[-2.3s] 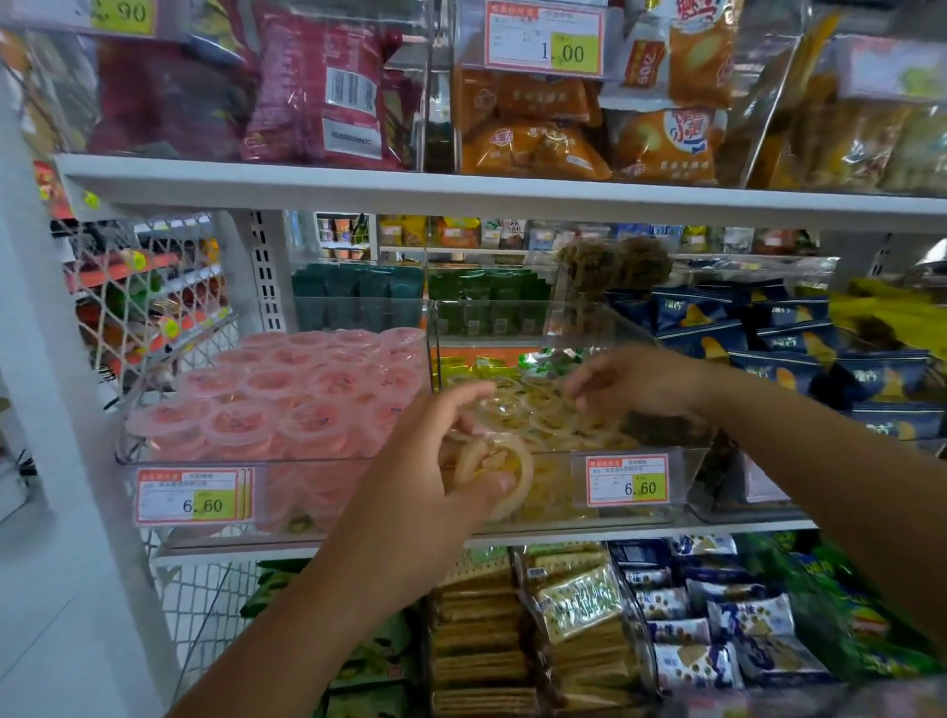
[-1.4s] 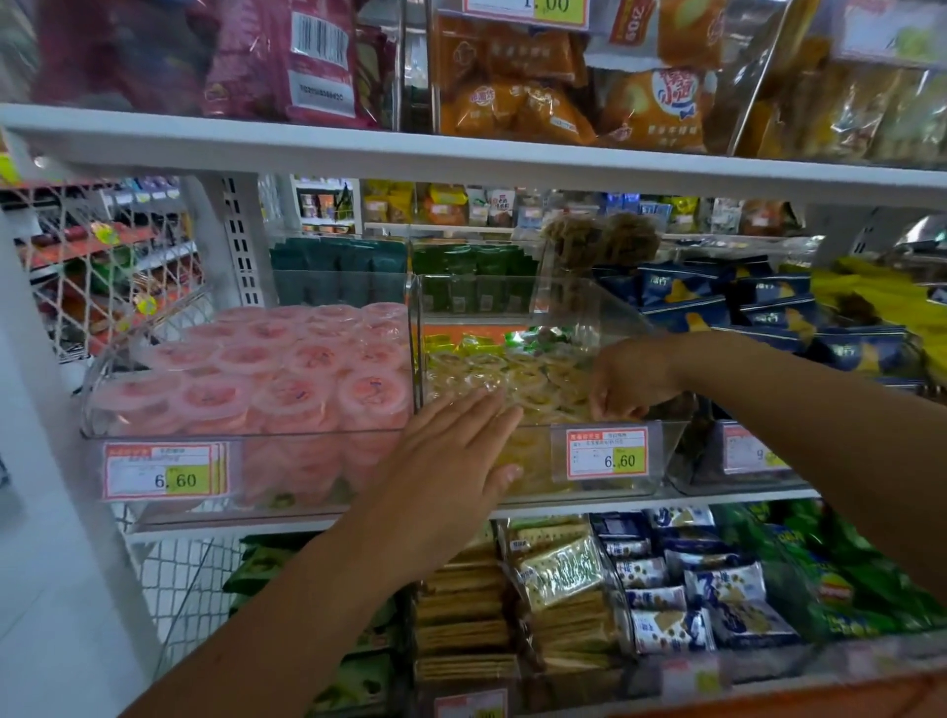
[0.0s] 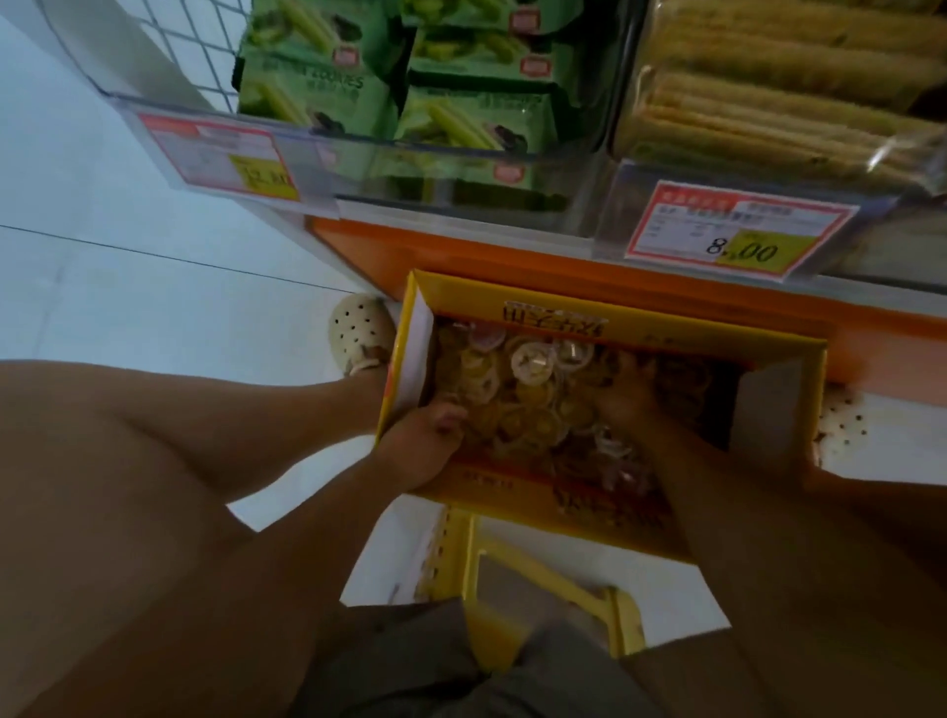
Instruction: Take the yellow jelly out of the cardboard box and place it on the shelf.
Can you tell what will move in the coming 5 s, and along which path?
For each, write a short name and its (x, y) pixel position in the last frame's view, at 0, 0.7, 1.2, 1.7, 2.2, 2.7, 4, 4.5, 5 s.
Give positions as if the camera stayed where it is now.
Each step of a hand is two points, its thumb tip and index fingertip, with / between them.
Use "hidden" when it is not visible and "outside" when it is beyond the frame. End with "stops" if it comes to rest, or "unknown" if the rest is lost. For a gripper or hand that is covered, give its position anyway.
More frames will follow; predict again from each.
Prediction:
handful of yellow jelly cups: hidden hidden (495, 368) (517, 357) (521, 381) (543, 362) hidden hidden hidden
handful of yellow jelly cups: hidden hidden hidden (554, 393) (549, 414) (630, 397) hidden hidden hidden
left hand: (454, 425)/(468, 415) (464, 409)/(452, 364) (509, 383)/(485, 343) (524, 361)/(500, 349) (516, 386)/(515, 371) (565, 347)/(570, 344) unknown
right hand: (570, 382)/(612, 346) (564, 378)/(579, 351) (551, 382)/(564, 351) (539, 393)/(546, 357) (536, 389)/(543, 365) (647, 383)/(628, 348) unknown

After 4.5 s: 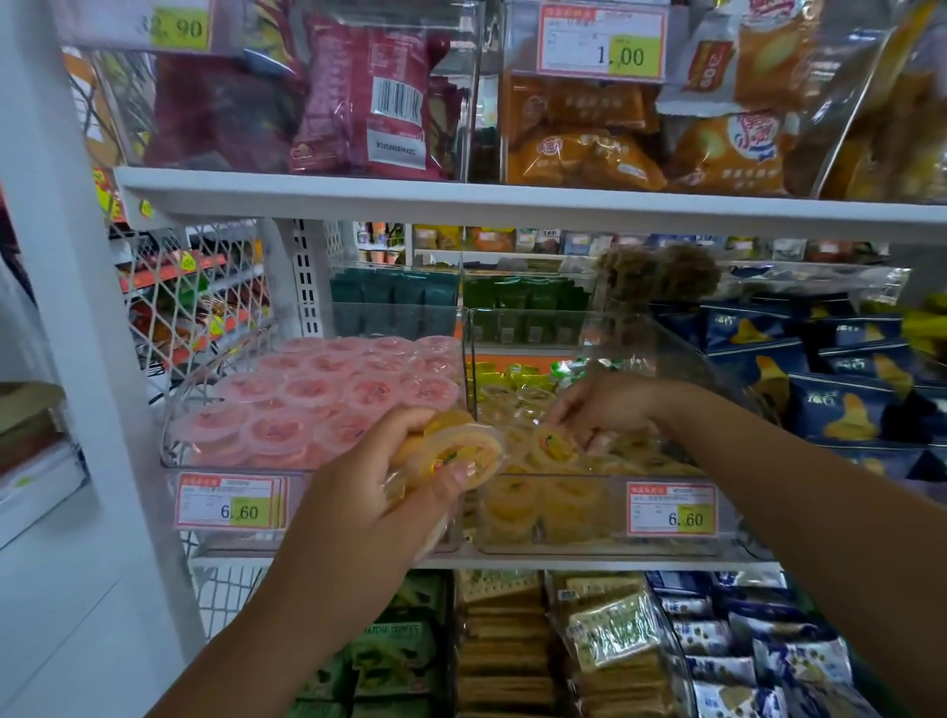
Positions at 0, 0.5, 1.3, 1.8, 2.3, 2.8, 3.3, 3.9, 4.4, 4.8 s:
handful of yellow jelly cups: (451, 456) (451, 462) (532, 443) (531, 460) (619, 410) hidden hidden hidden hidden hidden
left hand: (468, 467)/(465, 430) (469, 472)/(468, 441) (557, 444)/(537, 414) (552, 469)/(572, 396) (646, 418)/(624, 324) (594, 456)/(603, 445) (556, 689)/(580, 672) outside outside outside
right hand: (569, 436)/(552, 434) (562, 428)/(542, 424) (560, 429)/(538, 411) (614, 432)/(594, 428) (620, 392)/(606, 392) (649, 419)/(651, 421) (691, 693)/(653, 689) outside outside outside

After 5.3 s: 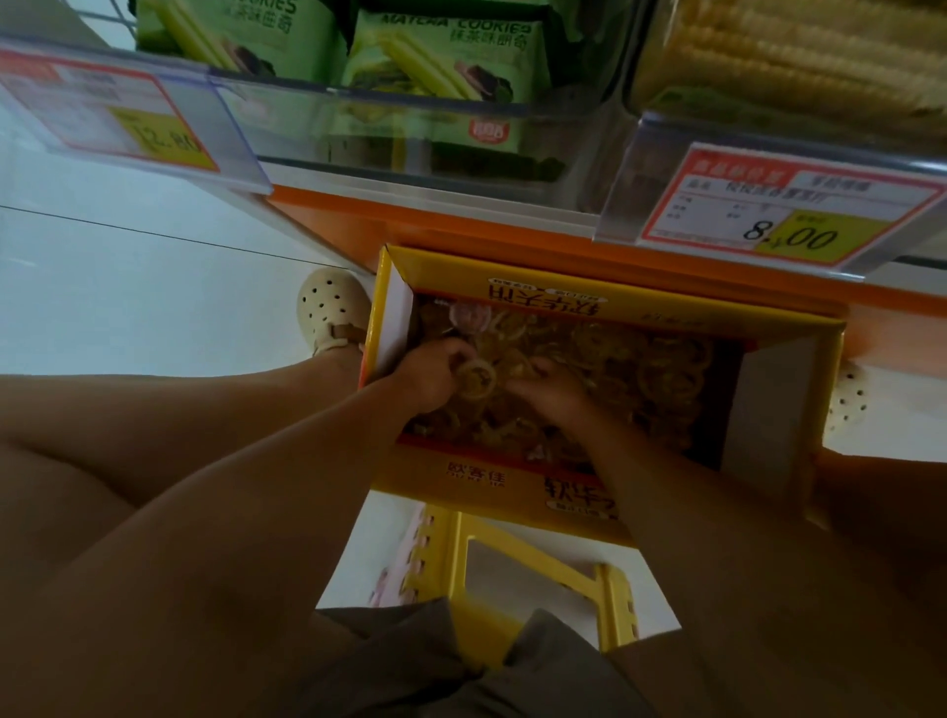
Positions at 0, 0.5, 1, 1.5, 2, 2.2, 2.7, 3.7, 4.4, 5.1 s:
yellow jelly cup: (475, 379) (473, 381) (492, 385) (476, 364) (546, 359) (593, 369) (657, 389) hidden hidden hidden
yellow jelly cup: hidden hidden hidden hidden (594, 421) (637, 451) (709, 477) hidden hidden hidden
handful of yellow jelly cups: hidden hidden (578, 411) (579, 404) (680, 413) (729, 453) (787, 443) hidden hidden hidden
left hand: (469, 380)/(472, 364) (478, 387)/(477, 362) (481, 390)/(493, 356) (496, 392)/(494, 356) (574, 433)/(607, 360) (616, 459)/(657, 370) (714, 483)/(737, 393) unknown
right hand: (503, 381)/(516, 362) (563, 407)/(570, 399) (566, 410)/(571, 395) (574, 417)/(573, 401) (661, 438)/(653, 406) (702, 482)/(713, 429) (769, 492)/(809, 402) unknown

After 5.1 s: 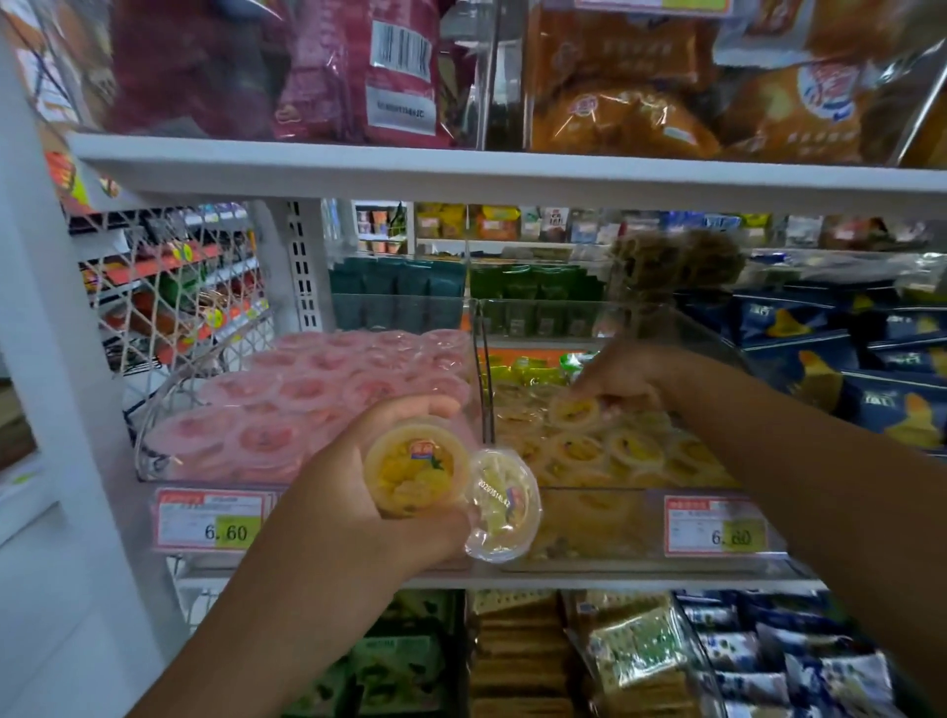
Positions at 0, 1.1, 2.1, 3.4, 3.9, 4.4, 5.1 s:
yellow jelly cup: (414, 468) (508, 432) (667, 391) hidden hidden hidden hidden
yellow jelly cup: (500, 505) (608, 405) hidden hidden hidden hidden hidden
left hand: (492, 521)/(469, 404) (534, 415)/(530, 390) (648, 441)/(639, 400) outside outside outside outside
right hand: (561, 399)/(576, 403) (621, 395)/(610, 391) (653, 360)/(643, 366) outside unknown

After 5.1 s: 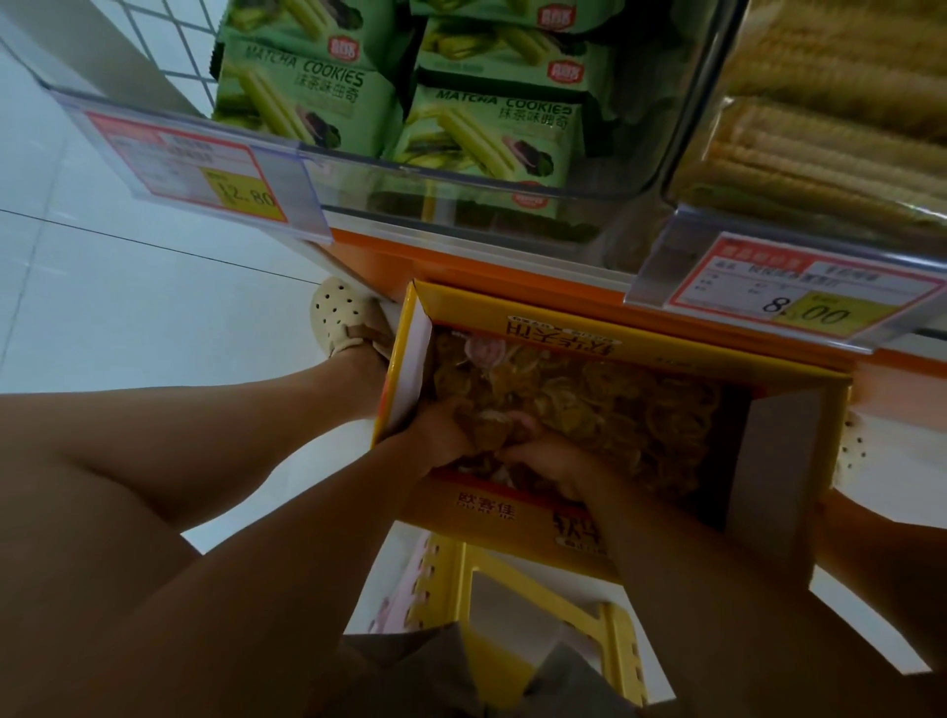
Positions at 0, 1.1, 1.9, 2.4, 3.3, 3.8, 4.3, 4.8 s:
handful of yellow jelly cups: (482, 431) (539, 429) (637, 464) (688, 507) hidden hidden hidden hidden
handful of yellow jelly cups: hidden (591, 454) (688, 529) (793, 573) hidden hidden hidden hidden
left hand: (486, 437)/(474, 408) (553, 435)/(550, 417) (625, 482)/(652, 404) (702, 518)/(738, 430) unknown
right hand: (497, 454)/(495, 416) (566, 421)/(562, 412) (691, 447)/(666, 420) (809, 498)/(755, 470) unknown

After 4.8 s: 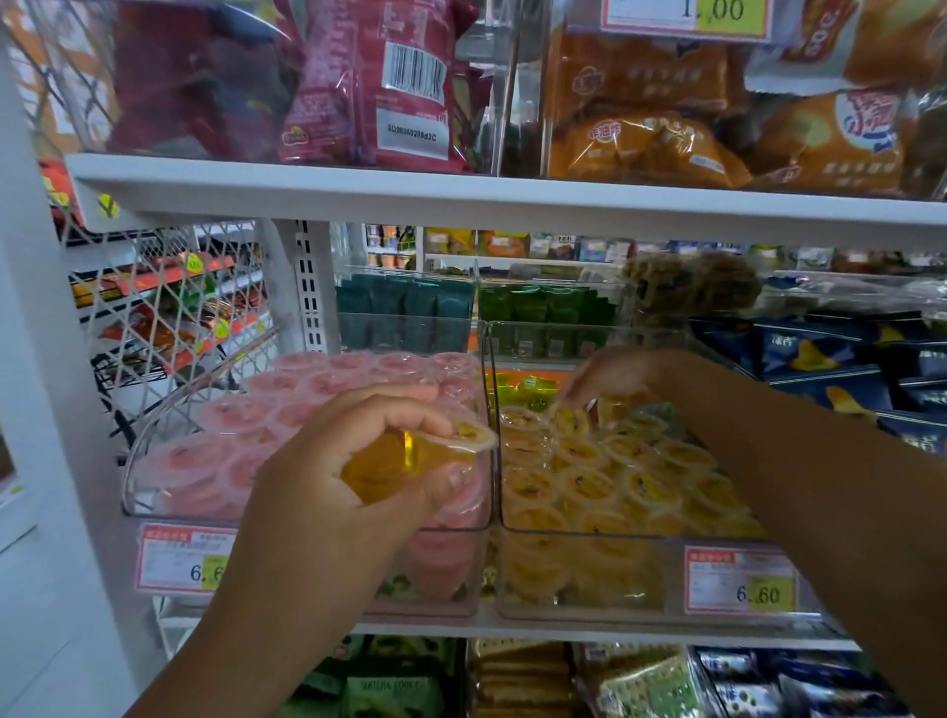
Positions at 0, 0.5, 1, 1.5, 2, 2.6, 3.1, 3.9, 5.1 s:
handful of yellow jelly cups: (411, 457) (428, 458) (435, 464) (449, 470) (554, 415) (497, 420) (508, 353) hidden hidden
handful of yellow jelly cups: (589, 415) (595, 414) (613, 393) (610, 419) hidden hidden hidden hidden hidden
left hand: (470, 475)/(465, 413) (481, 479)/(478, 429) (501, 486)/(488, 437) (505, 490)/(498, 448) (597, 452)/(595, 354) (532, 454)/(557, 366) (541, 344)/(497, 265) (523, 432)/(517, 366) outside
right hand: (561, 406)/(555, 405) (564, 409)/(577, 422) (591, 382)/(578, 375) (619, 428)/(584, 412) (602, 402)/(574, 392) (646, 410)/(630, 414) (517, 390)/(514, 341) (516, 389)/(512, 379) outside

